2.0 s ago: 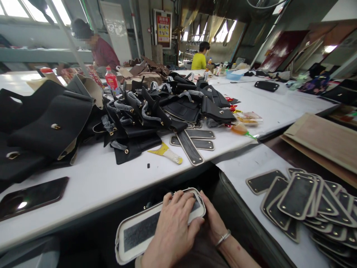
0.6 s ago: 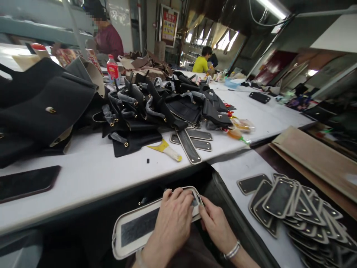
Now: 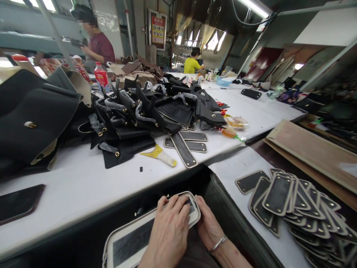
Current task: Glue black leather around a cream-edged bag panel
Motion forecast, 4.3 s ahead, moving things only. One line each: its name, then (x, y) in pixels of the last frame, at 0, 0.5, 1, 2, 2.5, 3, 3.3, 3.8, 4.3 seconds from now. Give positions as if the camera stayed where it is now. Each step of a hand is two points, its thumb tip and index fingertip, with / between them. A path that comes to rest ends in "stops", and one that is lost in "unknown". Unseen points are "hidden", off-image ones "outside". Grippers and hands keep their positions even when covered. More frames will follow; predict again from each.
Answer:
cream-edged black bag panel: (152, 232) (151, 230) (165, 229) (172, 212) (157, 228) (163, 224) (163, 226) (163, 223) (161, 227)
left hand: (186, 214)/(194, 210) (186, 194)/(194, 190) (186, 195)/(195, 200) (179, 191)/(182, 181) (96, 244)/(112, 230) (104, 247)/(117, 228) (103, 250)/(116, 229) (104, 251)/(115, 230) (96, 261)/(115, 234)
right hand: (196, 198)/(192, 201) (195, 196)/(186, 194) (194, 196)/(186, 196) (188, 196)/(184, 194) (182, 210)/(180, 197) (118, 261)/(116, 265) (115, 263)/(117, 266) (115, 263)/(115, 265) (119, 263)/(115, 265)

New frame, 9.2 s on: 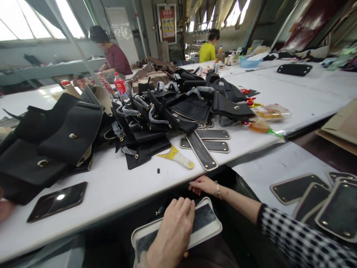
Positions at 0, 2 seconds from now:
cream-edged black bag panel: (176, 231) (174, 239)
left hand: (186, 217)/(194, 203) (148, 220)/(152, 211)

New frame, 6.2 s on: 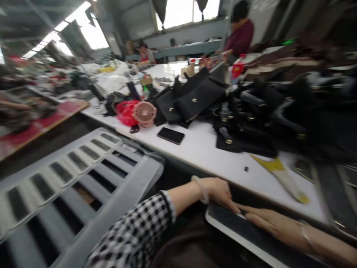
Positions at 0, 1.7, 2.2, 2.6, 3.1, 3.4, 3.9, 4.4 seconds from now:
cream-edged black bag panel: (254, 238) (257, 237) (259, 236) (259, 237) (263, 241) (261, 237) (259, 235) (265, 238)
left hand: (246, 220)/(233, 214) outside outside outside outside outside (276, 264)/outside (246, 242)/(248, 245)

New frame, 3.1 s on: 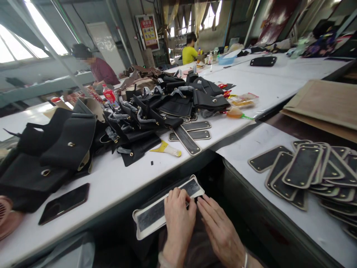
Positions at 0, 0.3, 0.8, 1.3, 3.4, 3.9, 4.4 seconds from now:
left hand: (187, 199)/(190, 204) (188, 199)/(190, 204) (178, 210)/(181, 213) (161, 222)/(163, 222) (182, 206)/(184, 181) (200, 200)/(204, 181) (198, 201)/(202, 182)
right hand: (209, 220)/(198, 205) (207, 218)/(194, 202) (195, 223)/(185, 209) (178, 236)/(169, 221) unknown

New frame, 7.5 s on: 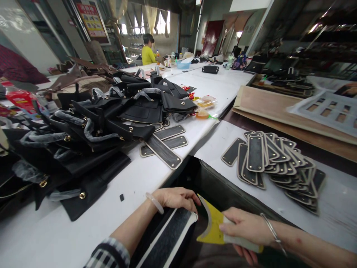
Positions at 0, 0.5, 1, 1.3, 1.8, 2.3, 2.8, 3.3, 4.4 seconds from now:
cream-edged black bag panel: (166, 241) (169, 238) (170, 238) (170, 237) (169, 237) (167, 240) (155, 253) (160, 257) (167, 251)
yellow scraper with curved notch: (220, 227) (211, 227) (209, 227) (208, 227) (205, 230) (200, 230) (189, 240) (221, 224) (202, 208)
left hand: (193, 214)/(200, 210) (192, 215)/(201, 198) (192, 219)/(202, 197) (195, 219)/(201, 196) (190, 217)/(200, 194) (187, 214)/(198, 188) (197, 199)/(191, 184) (181, 198)/(187, 199) (182, 202)/(188, 210)
right hand: (218, 228)/(224, 235) (204, 220)/(213, 235) (205, 220)/(213, 235) (202, 220)/(217, 239) (200, 220)/(210, 242) (194, 218)/(202, 244) (187, 220)/(187, 258) (211, 218)/(201, 224) (199, 208)/(194, 205)

